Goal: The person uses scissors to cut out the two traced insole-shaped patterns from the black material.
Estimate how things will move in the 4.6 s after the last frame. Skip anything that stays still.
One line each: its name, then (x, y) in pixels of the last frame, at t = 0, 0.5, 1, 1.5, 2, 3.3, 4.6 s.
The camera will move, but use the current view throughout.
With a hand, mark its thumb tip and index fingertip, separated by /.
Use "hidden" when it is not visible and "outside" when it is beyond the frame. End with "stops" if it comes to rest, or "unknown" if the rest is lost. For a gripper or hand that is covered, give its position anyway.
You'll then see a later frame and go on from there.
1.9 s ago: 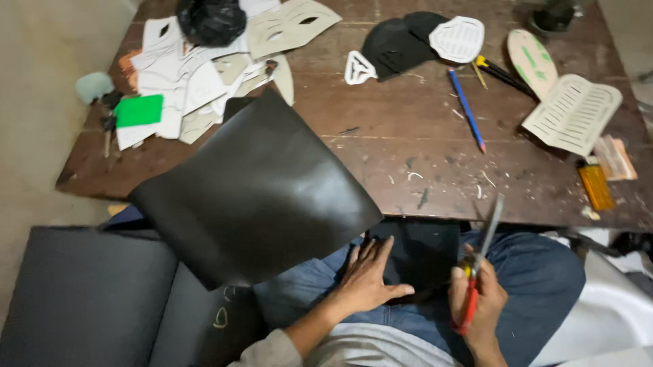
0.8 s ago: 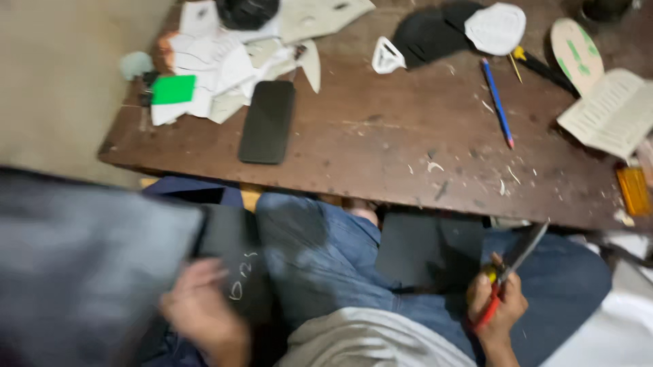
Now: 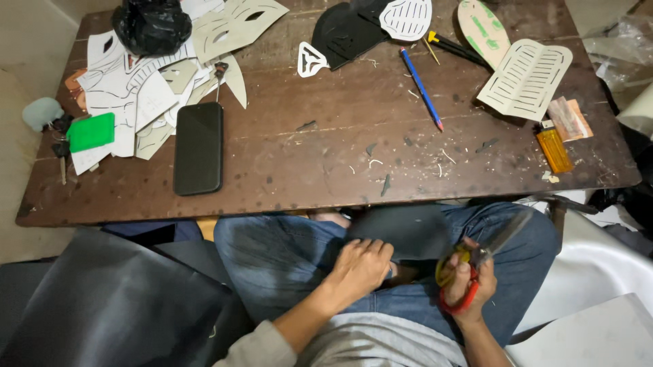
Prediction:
scissors with red and yellow handles: (477, 258) (462, 271) (395, 281) (369, 267) (371, 263) (373, 251) (377, 220)
black sheet with traced oblong patterns: (400, 232) (387, 136) (351, 152) (357, 159) (357, 155) (399, 174) (423, 182)
left hand: (383, 257)/(381, 258) (241, 177)/(254, 154) (272, 201)/(263, 173) (276, 220)/(259, 194) (278, 223)/(262, 198) (286, 219)/(285, 201) (294, 230)/(300, 224)
right hand: (465, 260)/(469, 241) (451, 279)/(454, 252) (393, 313)/(385, 279) (369, 297)/(359, 272) (367, 280)/(358, 274) (364, 257)/(379, 290) (376, 229)/(385, 259)

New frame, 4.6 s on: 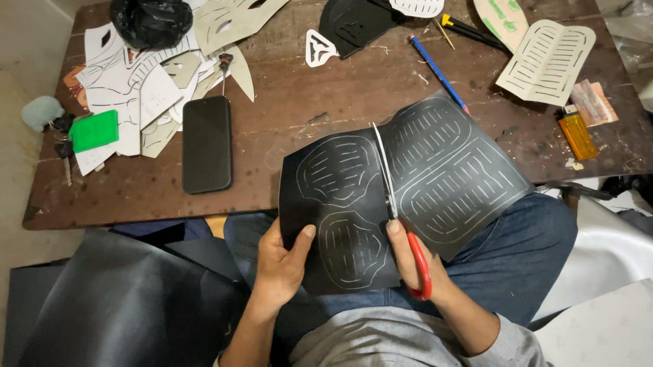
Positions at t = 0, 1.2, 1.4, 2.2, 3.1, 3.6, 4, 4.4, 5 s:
scissors with red and yellow handles: (394, 214) (439, 233) (451, 212) (476, 206) (383, 254) (385, 252) (382, 238) (377, 237) (372, 240)
black sheet with traced oblong patterns: (444, 173) (437, 150) stops
black piece with a traced shield-shaped pattern: hidden (322, 258) (332, 279) (340, 222) (315, 195) stops
black piece with a traced shield-shaped pattern: hidden (346, 188) (369, 226) (399, 175) (400, 156) (398, 157) (411, 166) (405, 176) (408, 182)
left hand: (310, 227)/(315, 220) (294, 232)/(299, 199) (308, 261)/(320, 223) (341, 262)/(331, 247) (310, 210)/(319, 210) (311, 210)/(321, 207) (319, 216)/(321, 238) (311, 212)/(320, 203) (336, 255)/(339, 237)
right hand: (393, 223)/(403, 253) (413, 263)/(413, 221) (404, 237)/(418, 202) (424, 213)/(452, 189) (380, 288)/(367, 242) (378, 268)/(366, 253) (376, 263)/(364, 246) (376, 258)/(365, 249) (369, 257)/(358, 255)

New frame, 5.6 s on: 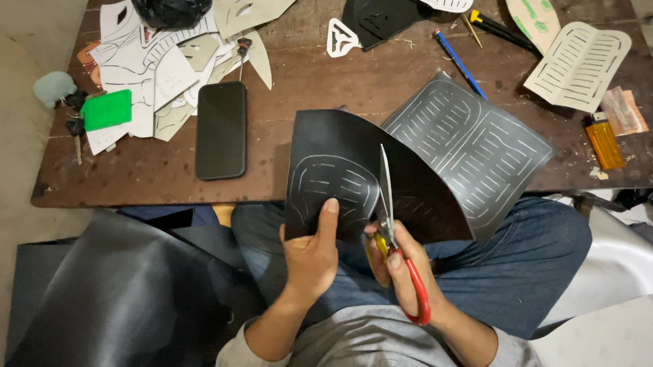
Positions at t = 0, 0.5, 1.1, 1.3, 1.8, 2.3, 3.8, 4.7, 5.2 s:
scissors with red and yellow handles: (390, 234) (386, 240) (387, 244) (393, 242) (392, 248) (399, 241) (402, 240) (396, 249) (400, 244)
black piece with a traced shield-shaped pattern: (333, 189) (322, 181) (338, 188) (347, 191) (340, 197) (354, 210) (347, 193) (336, 190) (347, 197)
black piece with a traced shield-shaped pattern: (423, 204) (408, 204) (402, 192) (413, 203) (402, 199) (416, 204) hidden hidden hidden
left hand: (333, 202)/(336, 202) (315, 190)/(321, 185) (324, 192)/(326, 191) (335, 197)/(338, 197) (324, 192)/(319, 180) (345, 202)/(346, 196) (345, 213)/(348, 228) (328, 202)/(330, 195) (335, 201)/(334, 193)
right hand: (393, 256)/(365, 235) (387, 265)/(365, 245) (387, 266)/(366, 245) (395, 264)/(369, 243) (389, 262)/(371, 252) (402, 263)/(382, 260) (404, 261)/(381, 239) (392, 263)/(378, 251) (403, 266)/(377, 244)

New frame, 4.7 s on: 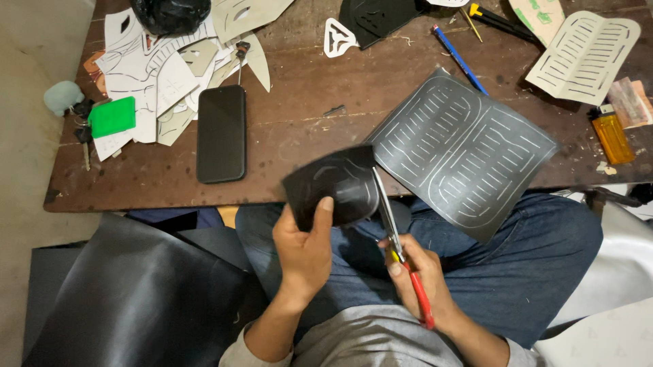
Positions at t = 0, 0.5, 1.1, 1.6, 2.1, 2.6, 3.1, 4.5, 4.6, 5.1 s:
black piece with a traced shield-shaped pattern: (335, 190) (346, 196) (346, 202) (353, 202) (340, 214) (344, 214) (331, 213) (343, 224) stops
left hand: (327, 201)/(330, 195) (335, 200)/(333, 192) (333, 201)/(332, 189) (343, 203)/(338, 200) (335, 211)/(332, 181) (342, 213)/(338, 184) (326, 201)/(323, 172) (342, 214)/(347, 184) (340, 215)/(348, 184) (341, 216)/(351, 188)
right hand: (393, 262)/(380, 250) (403, 265)/(378, 243) (403, 271)/(375, 251) (400, 260)/(378, 254) (402, 281)/(373, 252) (404, 270)/(374, 255) (400, 273)/(378, 258) (402, 282)/(378, 259) stops

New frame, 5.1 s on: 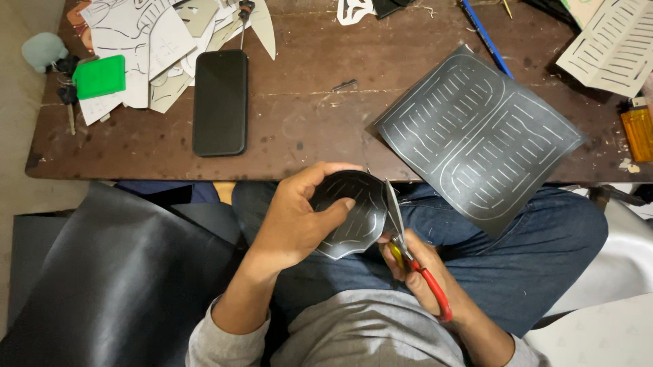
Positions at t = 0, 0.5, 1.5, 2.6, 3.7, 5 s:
scissors with red and yellow handles: (402, 248) (406, 245) (427, 254) (468, 261) (537, 247) (412, 253)
black sheet with traced oblong patterns: (479, 138) (479, 138) (501, 147) (384, 78) stops
black piece with a traced shield-shaped pattern: (349, 212) (359, 213) (310, 129) stops
black piece with a traced shield-shaped pattern: hidden hidden hidden (404, 241) (438, 242) (365, 174)
left hand: (351, 202)/(363, 173) (359, 203)/(366, 179) (433, 128)/(433, 92) (394, 207)/(375, 187) (422, 303)/(409, 256) (358, 185)/(357, 205)
right hand: (415, 277)/(379, 248) (413, 268)/(383, 252) (425, 273)/(406, 252) (463, 275)/(451, 248) (479, 263)/(483, 238) (417, 287)/(390, 263)

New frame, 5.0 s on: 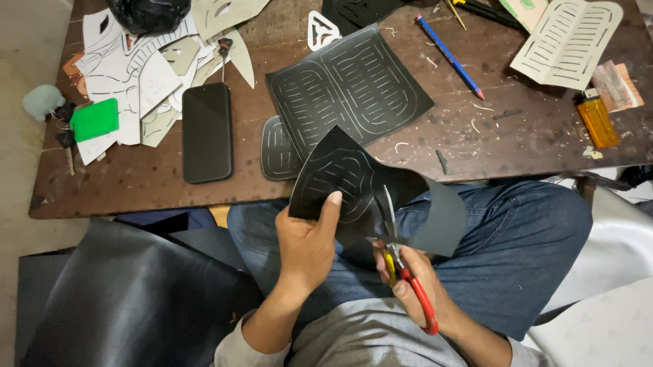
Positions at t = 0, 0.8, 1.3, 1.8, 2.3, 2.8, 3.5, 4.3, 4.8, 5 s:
scissors with red and yellow handles: (395, 255) (406, 250) (402, 250) (401, 247) (404, 247) (401, 244) (408, 245) (399, 248) (405, 251) (399, 253)
black piece with a traced shield-shaped pattern: (342, 183) (365, 205) (350, 196) (352, 197) (357, 203) (358, 210) (363, 210) (351, 223) (348, 223) (344, 237)
left hand: (336, 195)/(337, 214) (361, 214)/(361, 218) (347, 205)/(350, 209) (349, 205)/(354, 205) (353, 211)/(357, 205) (349, 216)/(354, 220) (363, 215)/(366, 203) (347, 209)/(350, 214) (348, 210)/(346, 208) (350, 220)/(353, 224)
right hand: (399, 285)/(378, 267) (403, 269)/(384, 254) (405, 276)/(386, 261) (404, 273)/(380, 252) (406, 273)/(392, 261) (407, 275)/(392, 264) (407, 263)/(389, 252) (411, 278)/(379, 250) (410, 276)/(384, 251) (409, 285)/(382, 259)

